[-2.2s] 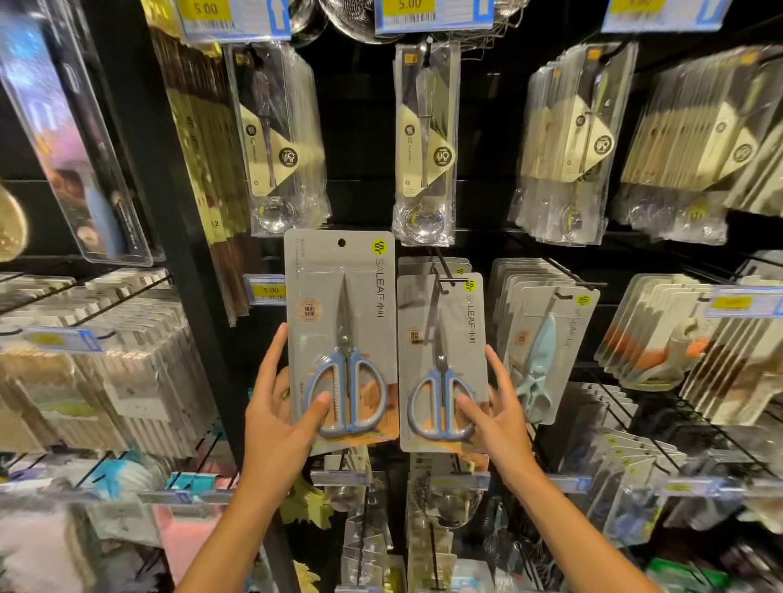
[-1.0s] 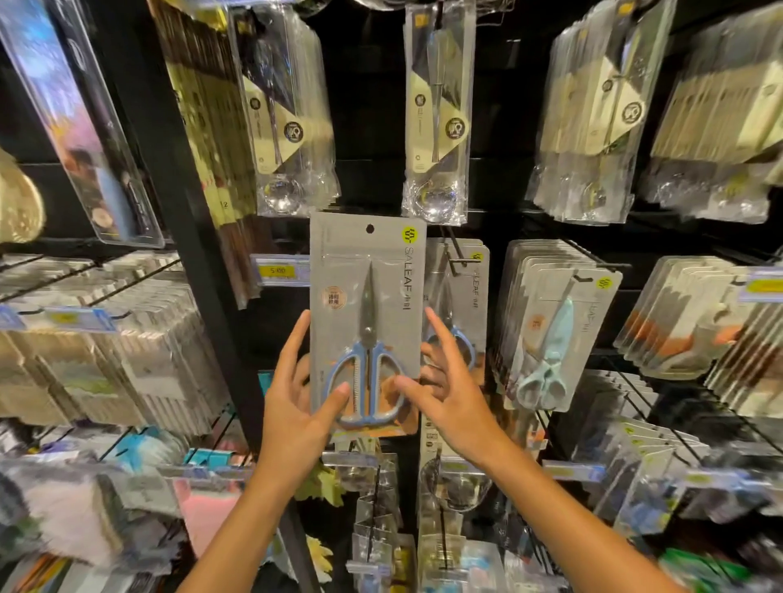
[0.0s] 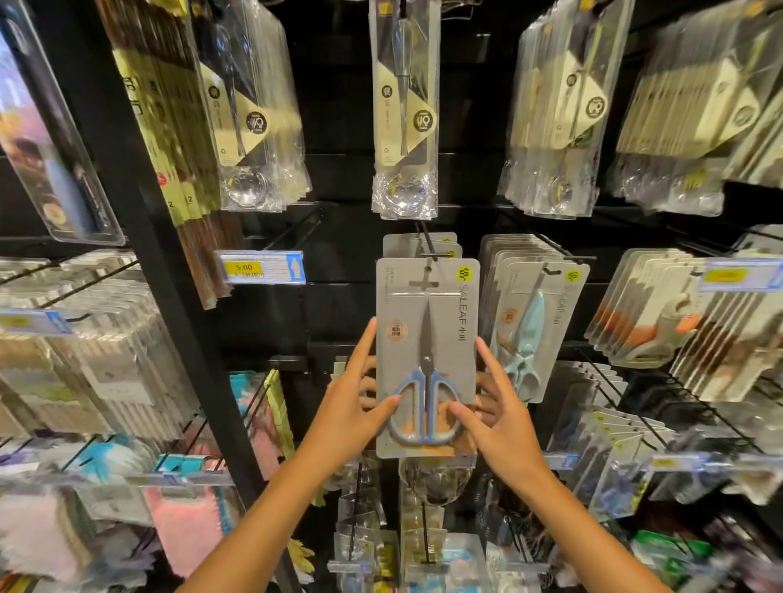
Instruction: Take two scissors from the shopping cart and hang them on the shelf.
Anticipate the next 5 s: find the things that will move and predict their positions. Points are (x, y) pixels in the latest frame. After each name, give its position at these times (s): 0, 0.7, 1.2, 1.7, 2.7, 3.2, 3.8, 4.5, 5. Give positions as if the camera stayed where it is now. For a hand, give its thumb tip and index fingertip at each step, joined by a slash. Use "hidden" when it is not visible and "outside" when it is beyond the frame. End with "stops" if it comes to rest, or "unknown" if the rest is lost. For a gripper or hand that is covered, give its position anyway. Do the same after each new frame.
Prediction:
blue-handled scissors in grey pack: (426, 357) (426, 337) (422, 316) (426, 310) hidden hidden hidden hidden hidden
left hand: (403, 396)/(372, 318) (412, 374)/(379, 304) (414, 362)/(380, 296) (309, 517)/(309, 452) unknown
right hand: (451, 404)/(479, 340) (438, 383)/(471, 319) (429, 368)/(462, 309) (353, 490)/(339, 449) outside outside outside outside outside

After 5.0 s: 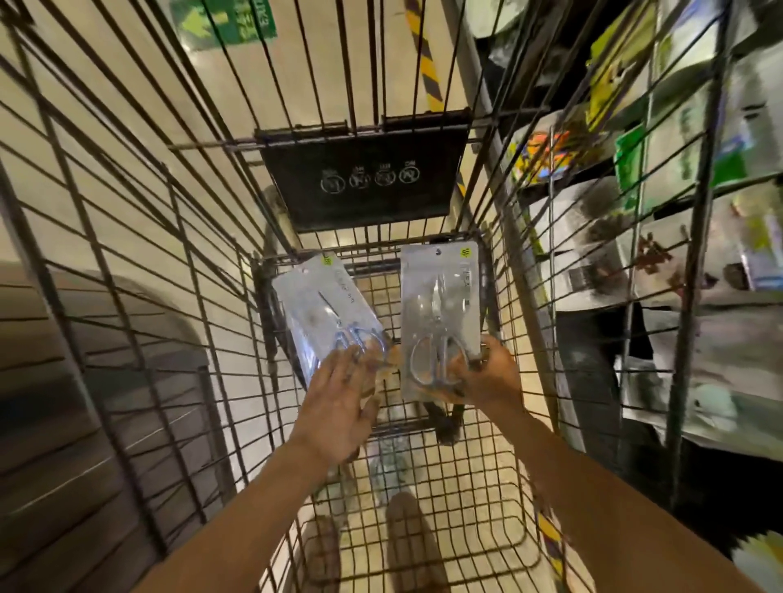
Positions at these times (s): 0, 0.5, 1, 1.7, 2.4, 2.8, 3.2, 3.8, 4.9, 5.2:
blue-handled scissors in grey pack: hidden (456, 341) (443, 325) (437, 325) (441, 326) (462, 369) hidden hidden hidden hidden
blue-handled scissors in grey pack: (439, 320) (398, 349) (350, 340) (341, 336) (344, 342) (349, 351) (321, 515) hidden hidden hidden
left hand: (376, 398)/(366, 356) (384, 400)/(360, 329) (346, 379)/(313, 318) (335, 376)/(302, 319) (337, 384)/(303, 324) (339, 408)/(298, 332) unknown
right hand: (451, 362)/(464, 348) (422, 400)/(434, 364) (449, 352)/(463, 321) (445, 352)/(477, 323) (451, 361)/(485, 323) (461, 392)/(472, 360) outside unknown

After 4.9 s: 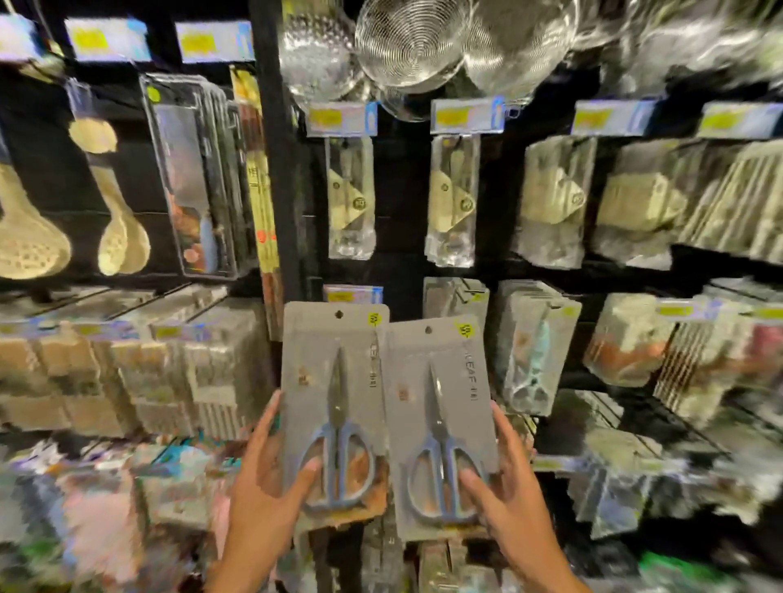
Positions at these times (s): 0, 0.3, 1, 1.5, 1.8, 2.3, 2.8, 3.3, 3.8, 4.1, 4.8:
blue-handled scissors in grey pack: (439, 425) (461, 410) (484, 376) (482, 365) (479, 361) (474, 356) (466, 342) (479, 322) (479, 322) hidden hidden
blue-handled scissors in grey pack: (335, 413) (363, 383) (390, 354) (397, 348) (400, 345) (395, 342) (399, 337) (406, 345) (428, 366) (451, 373) (469, 366)
left hand: (315, 459)/(280, 396) (354, 420)/(313, 365) (381, 390)/(349, 341) (390, 383)/(356, 336) (392, 379)/(358, 331) (387, 378)/(352, 330) (389, 375)/(355, 326) (396, 383)/(363, 335) (418, 402)/(384, 346) (437, 406)/(409, 347) (453, 389)/(430, 335)
right hand: (461, 464)/(488, 405) (487, 452)/(514, 399) (497, 416)/(522, 371) (491, 402)/(511, 361) (488, 398)/(507, 357) (479, 388)/(502, 349) (476, 368)/(496, 335) (450, 391)/(463, 351) (448, 404)/(468, 349) (472, 412)/(491, 359) (488, 400)/(504, 352)

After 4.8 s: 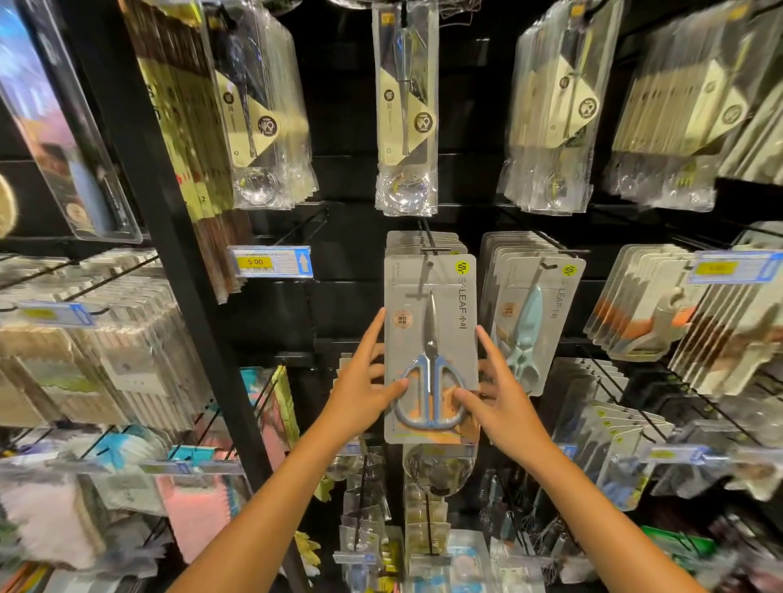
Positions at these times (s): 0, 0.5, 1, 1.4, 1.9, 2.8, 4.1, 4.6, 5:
blue-handled scissors in grey pack: (431, 348) (427, 328) (427, 310) stops
left hand: (411, 379)/(383, 309) (426, 360)/(388, 300) (386, 405)/(372, 351) (250, 552)/(245, 490) outside outside outside outside outside
right hand: (457, 391)/(479, 328) (446, 374)/(471, 310) (449, 396)/(456, 342) (342, 496)/(322, 453) outside outside outside outside outside

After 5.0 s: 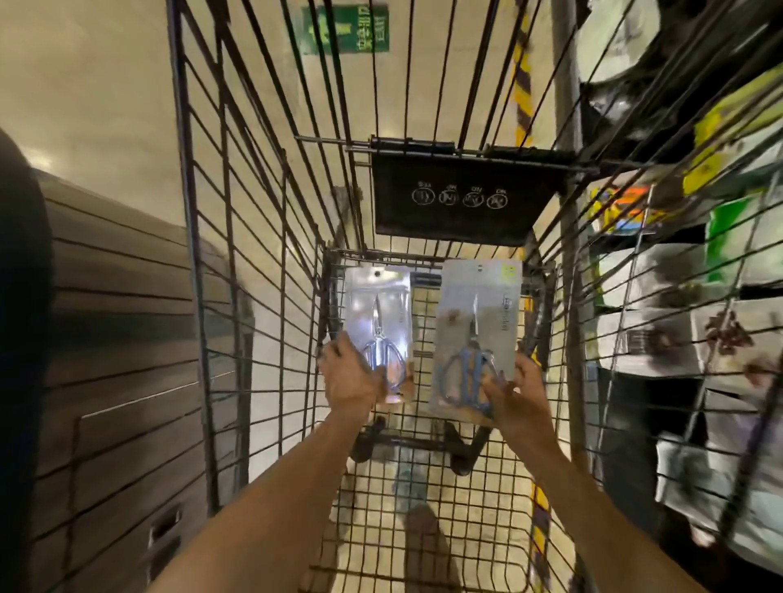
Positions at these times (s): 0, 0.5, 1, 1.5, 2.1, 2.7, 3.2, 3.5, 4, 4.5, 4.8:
blue-handled scissors in grey pack: (476, 339) (480, 347) (578, 485) hidden hidden hidden hidden hidden hidden hidden hidden
blue-handled scissors in grey pack: (378, 334) (387, 332) (388, 398) hidden hidden hidden hidden hidden hidden hidden hidden
left hand: (383, 372)/(348, 338) (396, 373)/(373, 329) (387, 458)/(354, 361) unknown
right hand: (485, 373)/(496, 358) (488, 388)/(504, 363) (573, 523)/(639, 471) unknown

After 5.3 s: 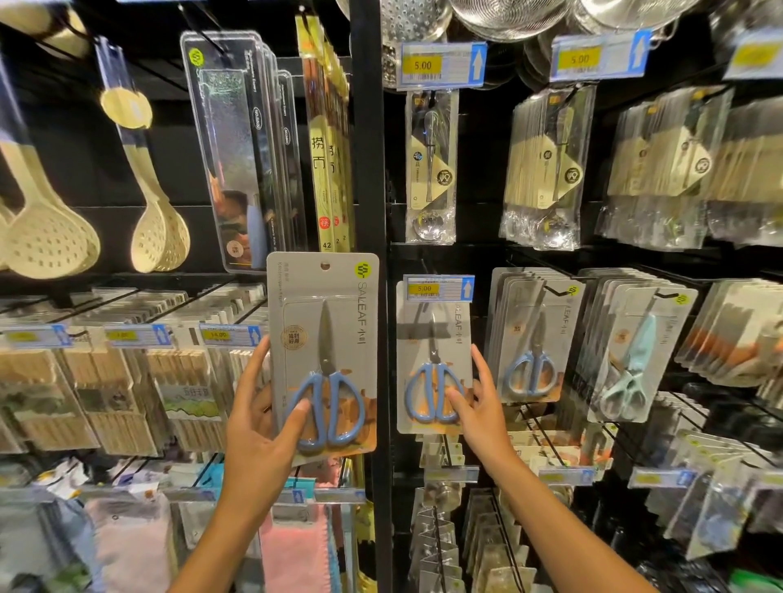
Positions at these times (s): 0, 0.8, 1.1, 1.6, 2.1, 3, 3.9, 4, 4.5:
blue-handled scissors in grey pack: (434, 357) (424, 327) (427, 271) (427, 271) (427, 271) (427, 271) (427, 271) (427, 271) hidden
blue-handled scissors in grey pack: (323, 356) (316, 312) (321, 313) (366, 328) (430, 346) (446, 371) (434, 356) (434, 356) (431, 337)
left hand: (308, 404)/(265, 339) (301, 361)/(257, 299) (305, 359)/(262, 298) (342, 377)/(301, 315) (405, 395)/(369, 330) (389, 336)/(364, 295) stops
right hand: (448, 390)/(471, 346) (439, 357)/(459, 319) (437, 360)/(461, 324) (414, 403)/(438, 351) (441, 405)/(481, 341) (459, 408)/(486, 362) (449, 392)/(475, 344) (447, 389)/(472, 342) (440, 360)/(465, 320)

